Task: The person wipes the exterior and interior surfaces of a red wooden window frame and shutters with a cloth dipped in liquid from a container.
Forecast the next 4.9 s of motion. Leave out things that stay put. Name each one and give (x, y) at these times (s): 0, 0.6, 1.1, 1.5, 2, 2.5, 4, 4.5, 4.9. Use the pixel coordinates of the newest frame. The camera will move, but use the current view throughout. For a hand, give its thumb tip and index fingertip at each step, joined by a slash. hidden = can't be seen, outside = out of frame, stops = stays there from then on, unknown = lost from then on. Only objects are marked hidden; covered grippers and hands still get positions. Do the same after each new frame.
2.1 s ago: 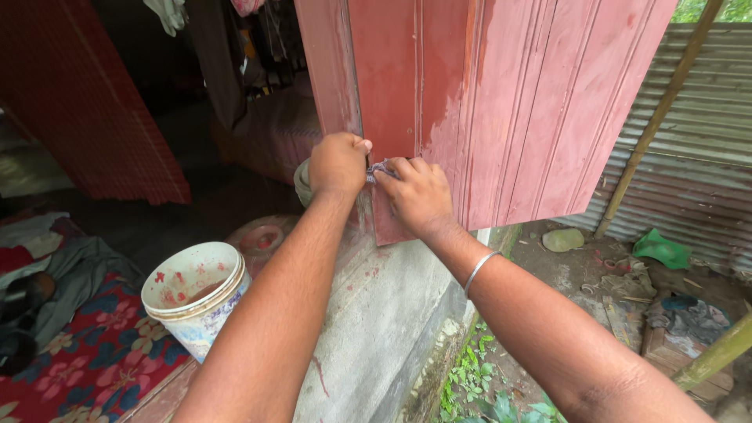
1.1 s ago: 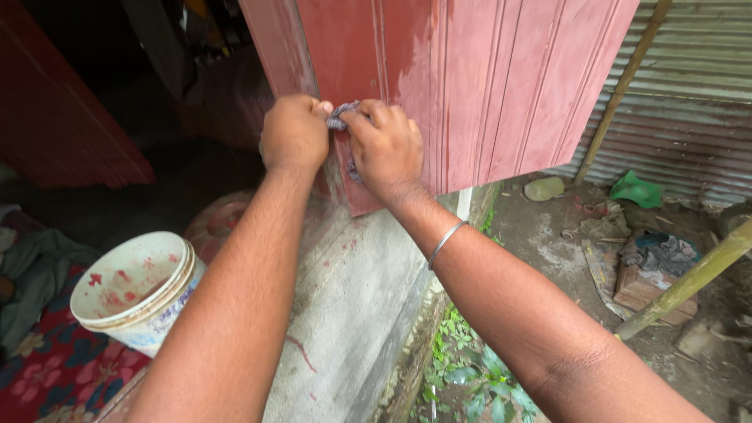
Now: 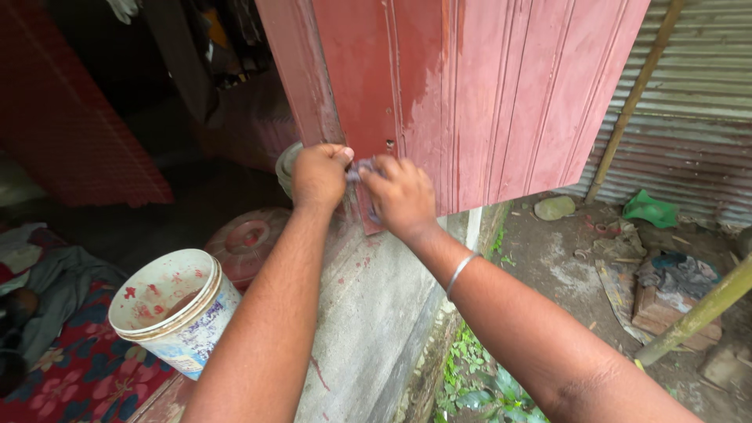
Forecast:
purple-grey cloth: (362, 174) (361, 190) (360, 169) (383, 171) (376, 169) (384, 151) (145, 236) (165, 288) (163, 293)
left hand: (351, 149)/(351, 155) (349, 151)/(352, 154) (346, 149)/(351, 158) (350, 162)/(348, 166) (349, 160)/(344, 160) (348, 160)/(347, 163) (43, 237)/(61, 226) (121, 300)/(127, 268) (128, 302)/(155, 274)
right hand: (373, 184)/(363, 171) (364, 196)/(357, 183) (364, 186)/(354, 166) (389, 169)/(380, 153) (385, 141)/(393, 118) (388, 152)/(388, 120) (146, 214)/(132, 204) (186, 283)/(186, 277) (193, 326)/(191, 327)

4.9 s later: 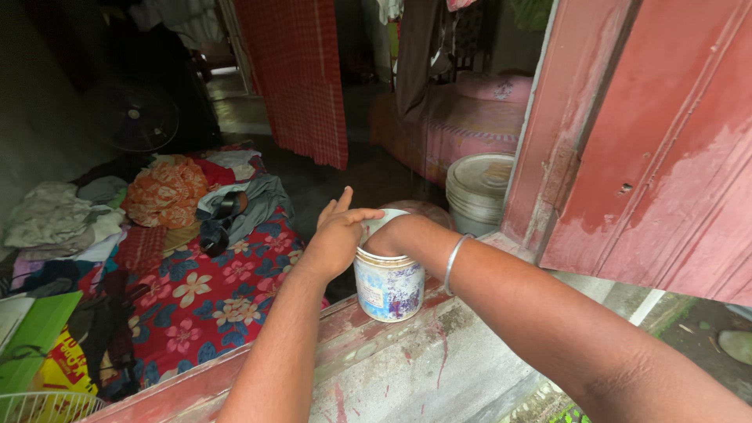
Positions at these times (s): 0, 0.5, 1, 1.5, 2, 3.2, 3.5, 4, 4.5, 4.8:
purple-grey cloth: (384, 234) (385, 237) (387, 229) (389, 220) (398, 222) (390, 190) (385, 196) stops
left hand: (358, 230)/(380, 217) (352, 224)/(371, 211) (350, 222)/(373, 211) (365, 228)/(371, 205) (375, 203)/(369, 201) (382, 202)/(376, 200) (367, 193)/(374, 193) (378, 202)/(384, 192) (380, 209)/(378, 177) (381, 209)/(378, 185)
right hand: (390, 270)/(383, 270) (400, 233)/(383, 235) (388, 264)/(379, 269) (400, 177)/(387, 188) (406, 191)/(403, 197) (391, 185)/(394, 165) (390, 192)/(387, 165) (397, 216)/(384, 155) (394, 219)/(381, 194) (391, 220)/(383, 191)

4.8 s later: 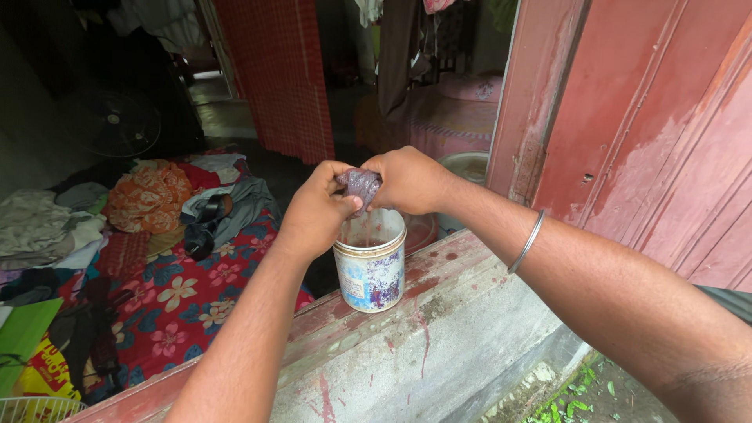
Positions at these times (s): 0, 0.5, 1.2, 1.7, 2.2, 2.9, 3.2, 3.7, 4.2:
purple-grey cloth: (361, 187) (364, 186) (361, 178) (361, 174) (403, 153) (605, 159) (647, 171) (609, 202) (702, 137)
left hand: (361, 200)/(357, 177) (358, 195)/(354, 181) (370, 195)/(357, 150) (358, 183)/(357, 164) (394, 166)/(387, 121) (601, 149)/(588, 136) (631, 176)/(633, 154) (620, 160)/(598, 175) (586, 98)/(544, 69)
right hand: (370, 211)/(363, 183) (367, 209)/(367, 190) (359, 190)/(351, 172) (355, 181)/(347, 175) (402, 165)/(402, 134) (615, 173)/(610, 150) (637, 191)/(631, 174) (629, 203)/(609, 194) (695, 147)/(723, 123)

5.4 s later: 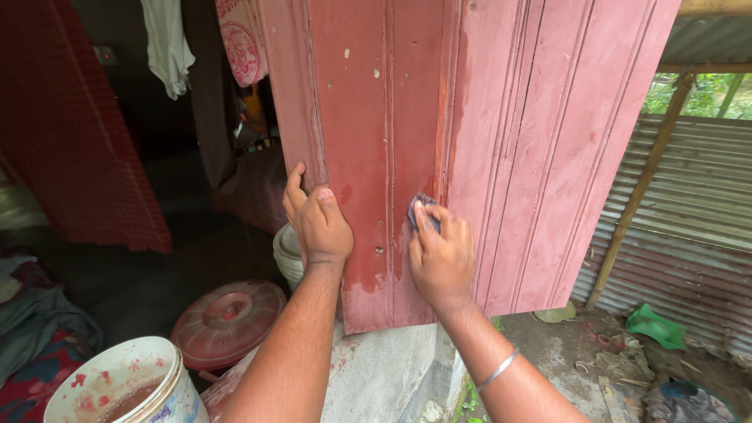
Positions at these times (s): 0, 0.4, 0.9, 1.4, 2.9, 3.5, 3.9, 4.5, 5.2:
purple-grey cloth: (421, 213) (410, 206) (421, 179) (358, 169) (363, 280) (355, 282) (354, 284) (352, 301) (357, 311)
left hand: (326, 193)/(334, 194) (325, 195)/(332, 197) (322, 192)/(332, 197) (320, 195)/(330, 195) (348, 248)/(337, 223) (348, 279)/(334, 210) (346, 278)/(334, 207) (346, 278)/(335, 205) (344, 284)/(332, 207)
right hand: (420, 237)/(418, 209) (409, 230)/(404, 203) (416, 204)/(422, 176) (359, 209)/(343, 177) (367, 308)/(353, 280) (356, 318)/(344, 289) (354, 320)/(345, 289) (357, 332)/(342, 306) (362, 343)/(347, 317)

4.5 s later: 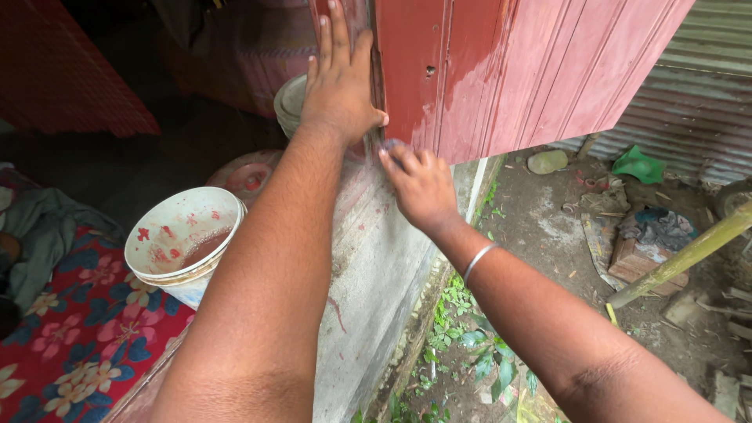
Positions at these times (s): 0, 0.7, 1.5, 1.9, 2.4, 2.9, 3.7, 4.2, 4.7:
purple-grey cloth: (392, 148) (397, 160) (403, 160) (417, 102) (433, 83) (430, 116) (426, 172) (406, 184) (430, 160)
right hand: (400, 180)/(382, 155) (405, 192)/(387, 167) (416, 179)/(396, 155) (418, 134)/(412, 101) (429, 107)/(433, 75) (431, 129)/(433, 103) (422, 190)/(418, 174) (412, 207)/(401, 186) (432, 183)/(422, 157)

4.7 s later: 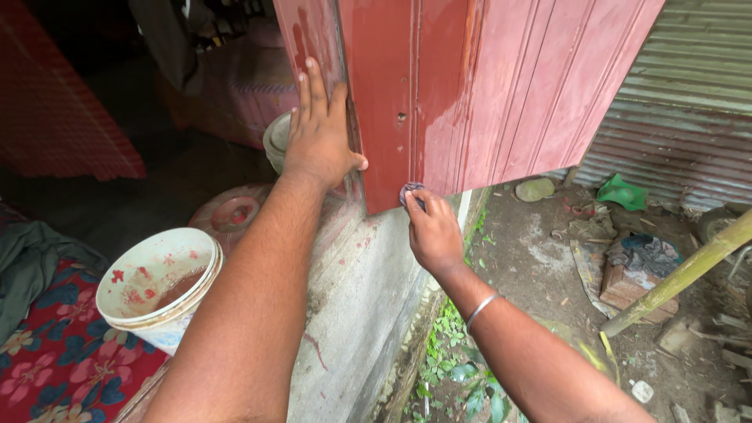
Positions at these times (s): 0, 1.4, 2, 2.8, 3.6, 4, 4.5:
purple-grey cloth: (411, 194) (424, 173) (444, 132) (439, 126) (424, 142) (445, 147) (449, 174)
left hand: (363, 168)/(341, 82) (394, 147)/(336, 83) stops
right hand: (415, 215)/(404, 191) (428, 196)/(421, 167) (443, 160)/(441, 129) (440, 156)/(439, 121) (427, 168)/(421, 136) (449, 159)/(449, 128) (454, 186)/(451, 161)

